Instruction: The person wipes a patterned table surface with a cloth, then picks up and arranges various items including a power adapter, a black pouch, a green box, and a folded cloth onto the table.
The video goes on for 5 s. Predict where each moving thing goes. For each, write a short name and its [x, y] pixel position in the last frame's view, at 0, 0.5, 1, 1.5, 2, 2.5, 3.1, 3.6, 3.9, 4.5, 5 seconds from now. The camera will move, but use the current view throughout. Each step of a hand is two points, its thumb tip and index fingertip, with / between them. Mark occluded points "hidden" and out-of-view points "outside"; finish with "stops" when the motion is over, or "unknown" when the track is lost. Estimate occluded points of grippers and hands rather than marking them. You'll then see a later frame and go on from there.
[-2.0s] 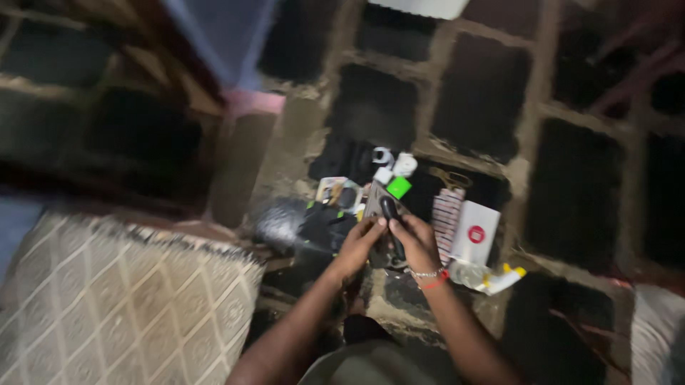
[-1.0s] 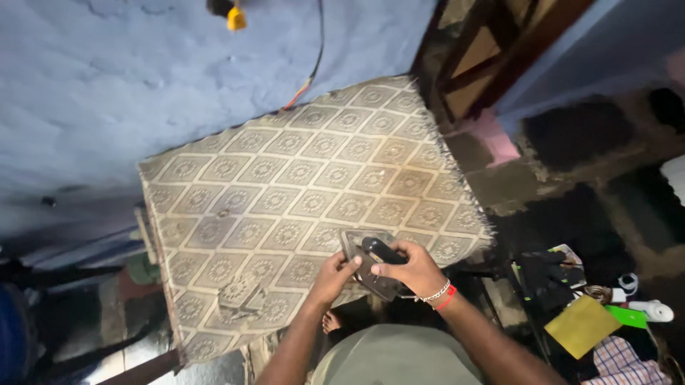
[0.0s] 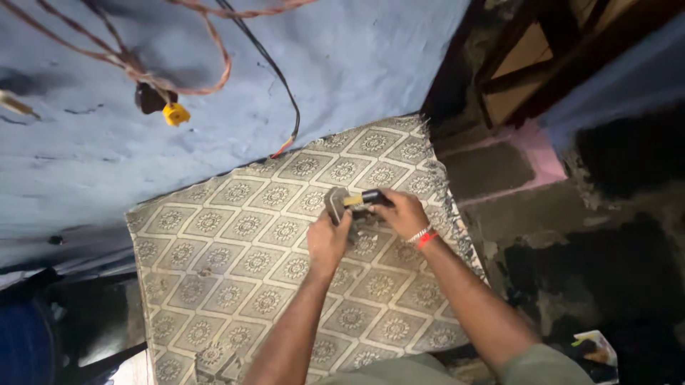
metal clothes iron with black handle: [351, 205] [357, 165] [349, 191] [322, 212] stops
twisted orange power cord with black connector: [149, 96] [149, 96] [149, 96] [149, 96] [149, 96] [149, 96] [149, 96] [149, 96] [149, 96] [88, 88] outside
left hand: [349, 212]/[335, 217] [358, 189]/[339, 180] [358, 216]/[341, 198] [351, 311]/[335, 284] [261, 344]/[231, 332] [323, 314]/[302, 284] [298, 299]/[297, 296] [294, 301]/[294, 296] [295, 301]/[295, 297] [285, 304]/[284, 300] [286, 311]/[286, 306]
right hand: [372, 208]/[377, 189] [375, 183]/[376, 168] [384, 190]/[394, 173] [362, 311]/[359, 289] [459, 274]/[486, 256] [319, 214]/[320, 199] outside outside [58, 61]/[55, 30] [56, 103]/[36, 34] unknown

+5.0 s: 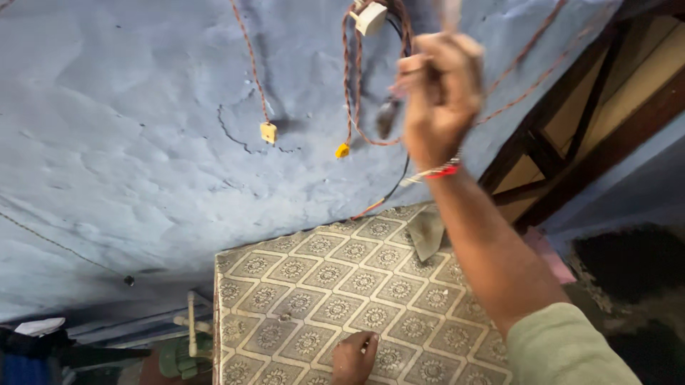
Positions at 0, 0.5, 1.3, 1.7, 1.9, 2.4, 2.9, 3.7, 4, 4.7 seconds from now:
metal clothes iron with black handle: [425, 232] [425, 232] [454, 223] [456, 223] [455, 221] [444, 231] [442, 258] [445, 270] [438, 273] [435, 275]
twisted orange power cord with black connector: [390, 111] [515, 198] [473, 260] [473, 265] [470, 269] [477, 273] [475, 267] [452, 273] stops
left hand: [376, 337]/[373, 336] [409, 336]/[406, 333] [458, 250]/[435, 235] [456, 238]/[438, 243] [453, 233]/[437, 240] [413, 231]/[413, 235] [399, 258]/[402, 261] [440, 264]/[431, 265] [441, 270]/[432, 270] [441, 274]/[432, 272]
right hand: [415, 63]/[418, 49] [521, 182]/[544, 169] [489, 254]/[487, 250] [472, 267]/[483, 256] [468, 276]/[471, 265] [474, 277]/[475, 268] [480, 267]/[483, 261] [454, 271]/[453, 261] [453, 272]/[450, 265] [452, 275]/[445, 269]

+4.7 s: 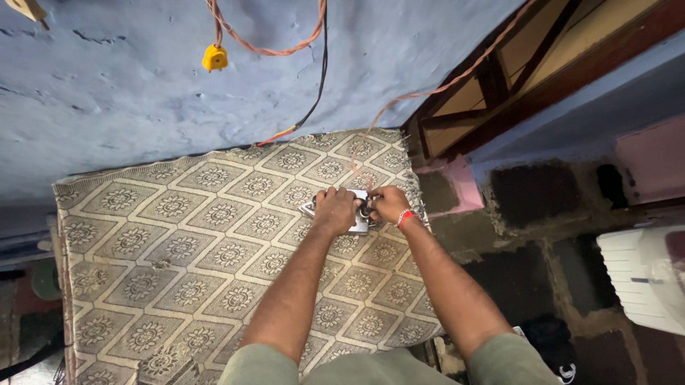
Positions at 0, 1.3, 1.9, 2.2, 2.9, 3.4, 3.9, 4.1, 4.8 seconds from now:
metal clothes iron with black handle: [342, 210] [342, 210] [330, 196] [336, 203] [354, 203] [371, 194] [383, 184] [386, 181] [393, 157]
twisted orange power cord with black connector: [369, 203] [368, 205] [364, 175] [361, 195] [399, 171] [403, 145] [410, 145] [412, 143] [396, 118]
left hand: [358, 202]/[351, 199] [357, 203]/[351, 195] [339, 239]/[333, 214] [316, 241]/[307, 225] [326, 238]/[314, 226] [377, 233]/[344, 186] [393, 216]/[351, 166] [395, 213]/[353, 167] [392, 184]/[373, 130]
right hand: [370, 204]/[367, 196] [368, 206]/[387, 196] [340, 194]/[342, 180] [315, 200]/[315, 184] [361, 193]/[359, 192] [383, 158]/[381, 174] [398, 161]/[394, 168] [404, 165]/[394, 171] [410, 151]/[404, 153]

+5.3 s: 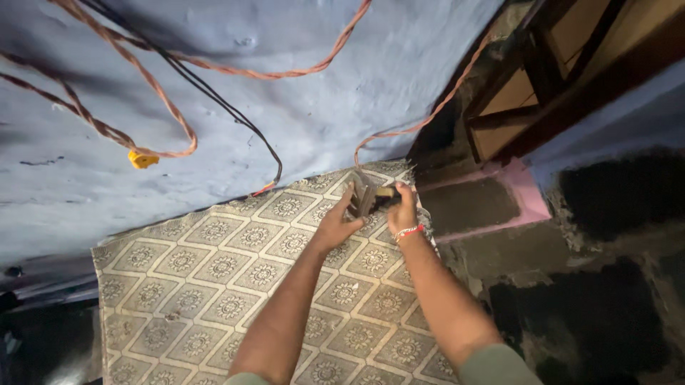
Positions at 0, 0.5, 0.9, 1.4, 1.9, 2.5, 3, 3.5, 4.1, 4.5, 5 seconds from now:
metal clothes iron with black handle: [370, 197] [345, 195] stops
twisted orange power cord with black connector: [359, 169] [336, 161] stops
black neckband earphones: hidden hidden hidden hidden hidden hidden hidden outside outside [493, 384] outside
left hand: [363, 221]/[350, 182] [362, 240]/[342, 216] [344, 308]/[332, 277] [330, 354]/[308, 310] outside/[295, 340] outside/[305, 358] outside outside outside outside outside
right hand: [399, 186]/[394, 187] [388, 201]/[408, 189] [357, 293]/[361, 269] [359, 327]/[374, 295] [359, 361]/[382, 335] outside outside outside outside outside outside

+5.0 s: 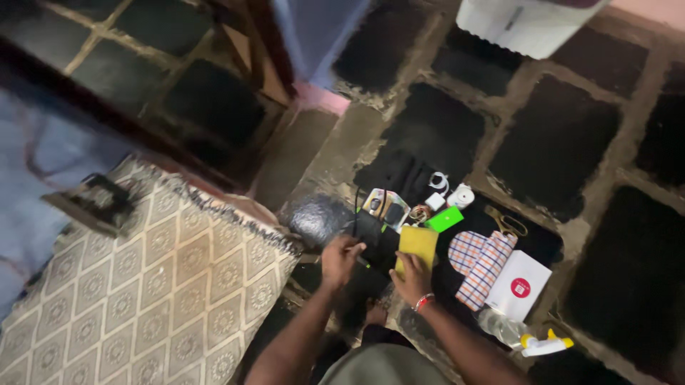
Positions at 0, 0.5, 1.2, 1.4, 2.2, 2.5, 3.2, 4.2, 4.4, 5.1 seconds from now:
black neckband earphones: [367, 219] [332, 228] [297, 243] [280, 250] [103, 323] [34, 347] [76, 312] [125, 259] [120, 267] [58, 313]
black pouch with neon green trim: [372, 240] [360, 268] hidden hidden hidden hidden hidden hidden hidden hidden
left hand: [363, 246]/[356, 242] [349, 263]/[343, 256] [311, 287]/[306, 280] [295, 294]/[293, 288] [139, 360]/[143, 346] [66, 383]/[61, 364] [64, 338]/[58, 325] [102, 250]/[106, 246] [95, 256]/[98, 255] [73, 293]/[54, 287]
right hand: [392, 271]/[397, 252] [384, 274]/[391, 251] [326, 283]/[324, 273] [313, 293]/[309, 285] [159, 335]/[151, 328] [111, 340]/[108, 332] [119, 284]/[115, 274] [134, 246]/[103, 239] [133, 252]/[101, 252] [110, 315]/[95, 294]

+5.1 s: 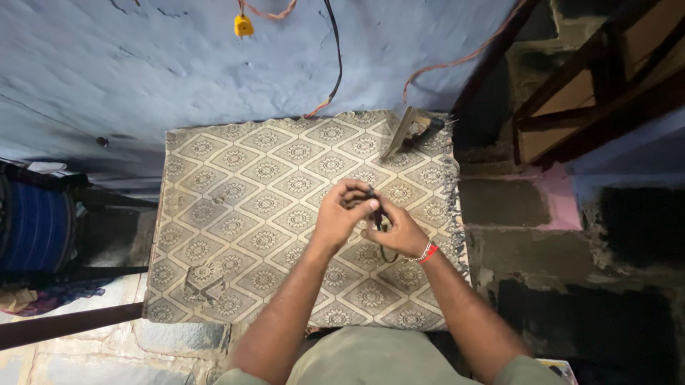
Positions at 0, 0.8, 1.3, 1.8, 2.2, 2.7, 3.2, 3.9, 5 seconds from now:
black neckband earphones: [379, 222] [386, 260] [393, 260] stops
left hand: [374, 205]/[368, 187] [368, 265]/[366, 252] [372, 274]/[363, 252] [365, 284]/[353, 245] [349, 294]/[351, 261] [329, 308]/[330, 298] [357, 376]/[358, 369] [376, 380]/[376, 373] [397, 314]/[400, 309]
right hand: [364, 236]/[365, 208] [402, 274]/[404, 258] [398, 287]/[408, 242] [394, 296]/[411, 269] [376, 323]/[396, 298] [363, 354]/[390, 331] outside outside [406, 325]/[422, 322]

